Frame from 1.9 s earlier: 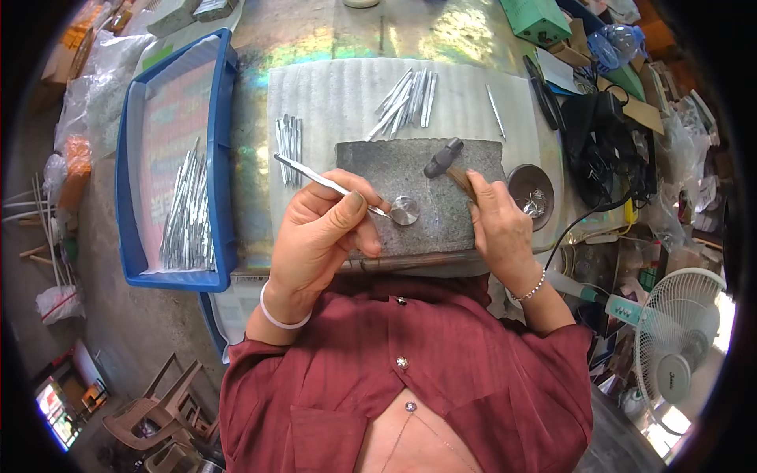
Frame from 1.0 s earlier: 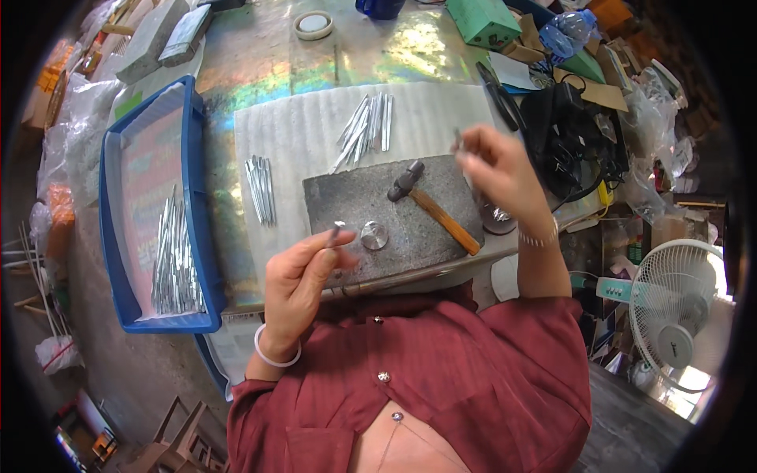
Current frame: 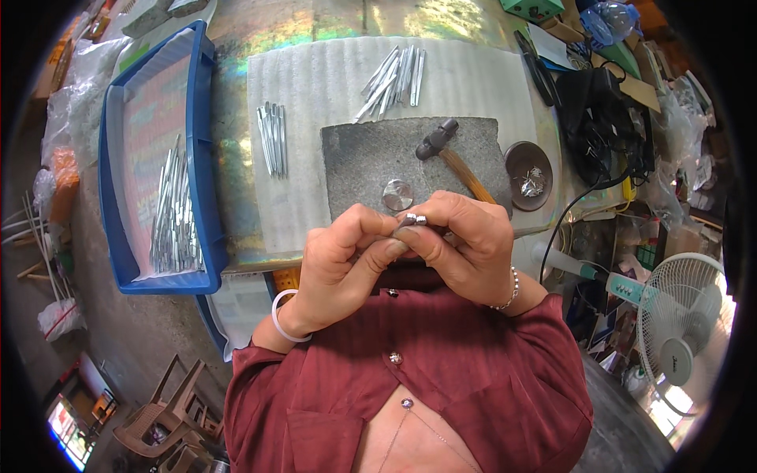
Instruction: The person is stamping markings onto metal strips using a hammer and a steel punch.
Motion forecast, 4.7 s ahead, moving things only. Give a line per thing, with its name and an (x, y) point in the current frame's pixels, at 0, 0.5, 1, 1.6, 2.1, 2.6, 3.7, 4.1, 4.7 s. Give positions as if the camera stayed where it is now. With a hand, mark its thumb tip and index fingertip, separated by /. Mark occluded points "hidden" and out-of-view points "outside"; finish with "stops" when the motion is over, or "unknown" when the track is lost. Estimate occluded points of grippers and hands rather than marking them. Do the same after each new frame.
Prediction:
slim pointed steel tool: (419, 220) (405, 251) (408, 248) (416, 238) (431, 242) (478, 172) (494, 91) stops
silver metal strip: (403, 222) (399, 250) (397, 251) (408, 238) (422, 243) (413, 213) (391, 235) (377, 256) (366, 249)
left hand: (399, 245)/(397, 235) (414, 223)/(403, 242) (422, 210)/(408, 236) (438, 208)/(424, 232) (462, 211)/(444, 236) (429, 175)/(419, 196) (388, 254)/(382, 242) (385, 267)/(375, 260) (375, 268)/(368, 250)
right hand: (406, 233)/(408, 219) (409, 187)/(418, 195) (408, 177)/(416, 187) (428, 173)/(432, 183) (460, 183)/(461, 190) (512, 128)/(504, 142) (389, 221)/(381, 217) (375, 226)/(369, 228) (361, 217)/(357, 225)

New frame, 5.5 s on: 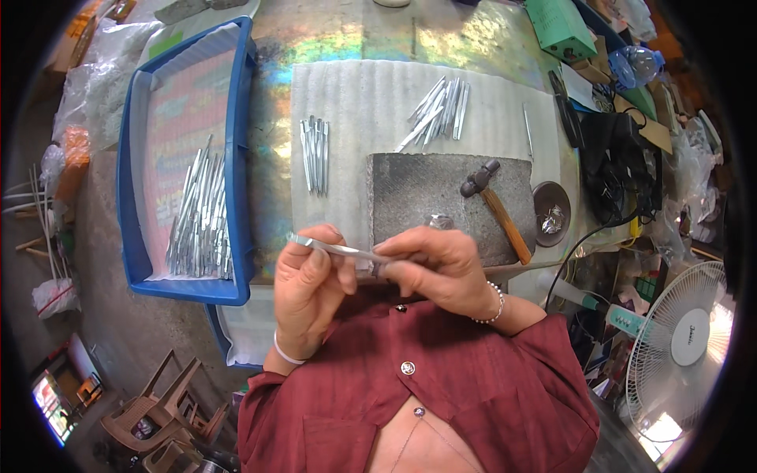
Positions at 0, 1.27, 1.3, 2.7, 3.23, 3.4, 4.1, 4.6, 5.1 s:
ball-peen hammer with wooden handle: (494, 205) (492, 203) (501, 207) (586, 186) (507, 246) (494, 239) (491, 234) (481, 233) (461, 222)
silver metal strip: (338, 250) (340, 173) (340, 173) hidden hidden hidden hidden hidden hidden
silver metal strip: hidden hidden hidden (355, 231) (420, 225) (423, 228) (419, 229) (399, 235) (382, 216)
left hand: (319, 249)/(330, 232) (371, 122)/(362, 119) (367, 121)/(360, 120) (383, 244)/(382, 240) (430, 238)/(443, 239) (427, 242)/(440, 242) (428, 246)/(438, 246) (431, 257)/(435, 249) (408, 229)/(413, 225)
right hand: (396, 269)/(385, 243) (500, 231)/(510, 205) (505, 232)/(515, 208) (567, 212)/(571, 215) (484, 281)/(479, 270) (467, 282)/(466, 265) (462, 275)/(464, 257) (456, 272)/(455, 253) (450, 245)/(456, 209)

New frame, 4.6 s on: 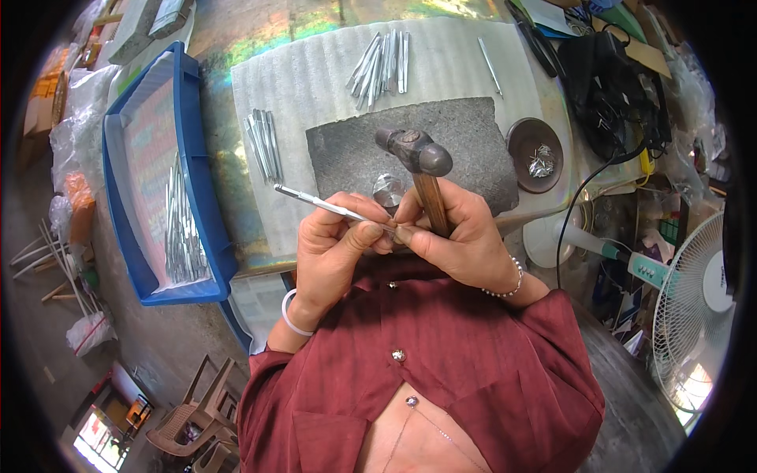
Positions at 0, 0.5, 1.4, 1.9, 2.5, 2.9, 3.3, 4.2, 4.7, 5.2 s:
ball-peen hammer with wooden handle: (428, 189) (412, 181) (430, 169) (428, 167) (396, 247) (453, 274) (444, 284) (447, 277) (445, 143) (441, 150)
slim pointed steel tool: (490, 66) (490, 66) (490, 66) (490, 66) (490, 66) (490, 66) (490, 66) (490, 66) (490, 66) (486, 45)
silver metal strip: (332, 208) (315, 191) (345, 199) (361, 213) (386, 212) (402, 212) (398, 209) (398, 205) (286, 188) (287, 215)
left hand: (372, 225)/(379, 215) (345, 199)/(351, 194) (377, 199)/(380, 195) (376, 202)/(385, 196) (389, 217)/(394, 208) (382, 206)/(395, 199) (384, 205)/(395, 200) (381, 203)/(393, 199) (312, 194)/(332, 189) (313, 217)/(321, 201)
right hand: (409, 237)/(403, 216) (406, 208)/(404, 167) (416, 198)/(417, 175) (419, 203)/(421, 159) (425, 253)/(412, 218) (493, 274)/(475, 232) (483, 282)/(471, 239) (509, 286)/(483, 247) (471, 172)/(465, 135) (488, 52)/(494, 43)

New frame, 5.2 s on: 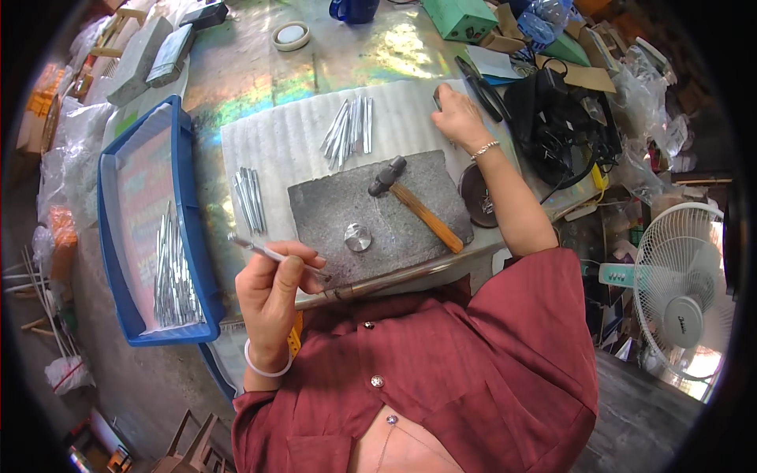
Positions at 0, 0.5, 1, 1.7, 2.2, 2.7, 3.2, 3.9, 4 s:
slim pointed steel tool: (438, 101) (386, 256) (357, 250) (365, 256) (368, 282) (372, 277) (375, 273) (458, 111) (455, 111)
silver metal strip: (276, 255) (343, 246) (357, 255) (363, 262) (363, 283) (361, 282) (364, 276) (282, 254) (285, 259)
left hand: (297, 257)/(302, 244) (345, 257)/(353, 240) (358, 275)/(356, 263) (364, 281)/(363, 272) (365, 256)/(362, 268) (370, 253)/(362, 270) (372, 245)/(365, 263) (276, 251)/(282, 250) (274, 250)/(280, 247)
right hand: (440, 107)/(445, 98) (389, 235)/(384, 227) (356, 262)/(363, 249) (361, 270)/(365, 254) (357, 226)/(367, 236) unknown

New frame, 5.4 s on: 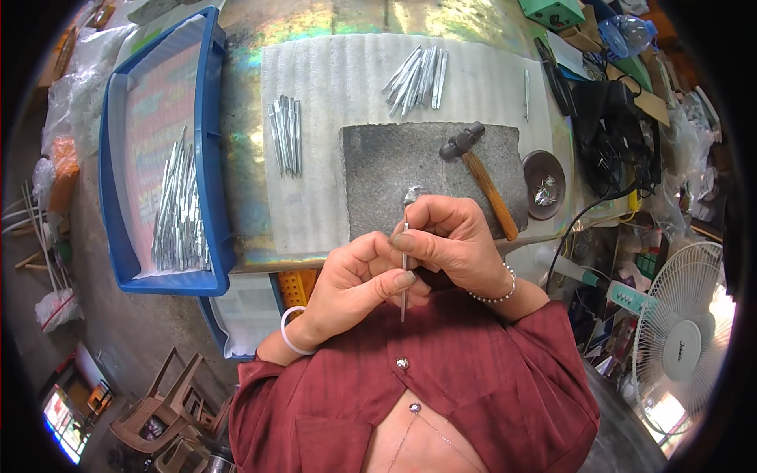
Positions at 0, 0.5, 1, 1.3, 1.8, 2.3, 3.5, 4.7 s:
ball-peen hammer with wooden handle: (480, 173) (480, 173) (480, 173) (480, 173) (480, 173) (480, 173) (574, 182) (572, 158)
silver metal strip: (405, 267) (396, 259) (390, 257) (388, 257) (375, 227) (272, 139) hidden hidden
silver metal strip: hidden hidden hidden hidden hidden hidden (362, 48) (377, 210)
left hand: (405, 273)/(404, 267) (397, 262)/(395, 258) (392, 257)/(392, 252) (390, 258)/(388, 254) (350, 244)/(358, 229) (270, 122)/(263, 119) (344, 69)/(339, 68) (393, 229)/(390, 221)
right hand: (402, 239)/(406, 241) (389, 229)/(396, 233) (383, 221)/(391, 228) (380, 221)/(387, 229) (388, 210)/(385, 212) (437, 215)/(431, 193) (550, 184)/(552, 174) (557, 167)/(559, 168)

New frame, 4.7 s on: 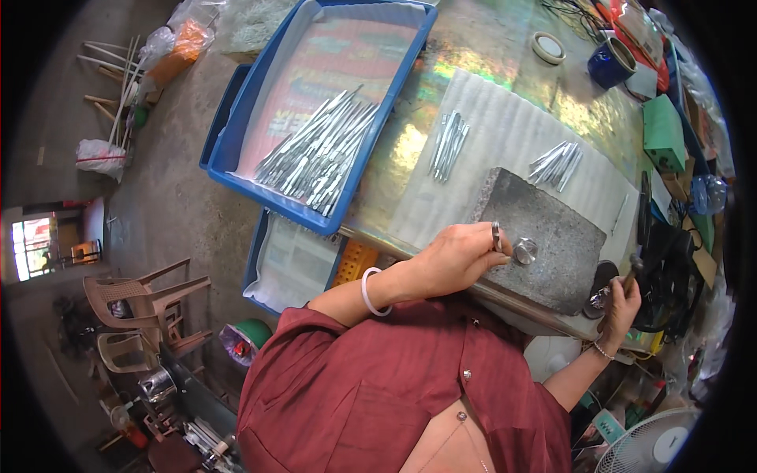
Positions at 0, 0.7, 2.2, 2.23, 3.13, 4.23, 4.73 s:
ball-peen hammer with wooden handle: (630, 277) (574, 270) (565, 273) (562, 272) (570, 264) (588, 301) (581, 314)
silver metal strip: (497, 239) (501, 233) (493, 221) (491, 218) (496, 232) hidden (521, 265)
left hand: (501, 259)/(502, 252) (517, 259)/(519, 260) (501, 239)/(504, 237) (499, 236)/(502, 234) (512, 248)/(518, 246) (509, 258)/(525, 257) (515, 263)/(527, 258)
right hand: (616, 280)/(617, 282) (545, 278)/(549, 273) (532, 273)/(542, 254) (530, 273)/(542, 251) (548, 268)/(557, 248) (562, 326)/(586, 287) (561, 337)/(587, 301)

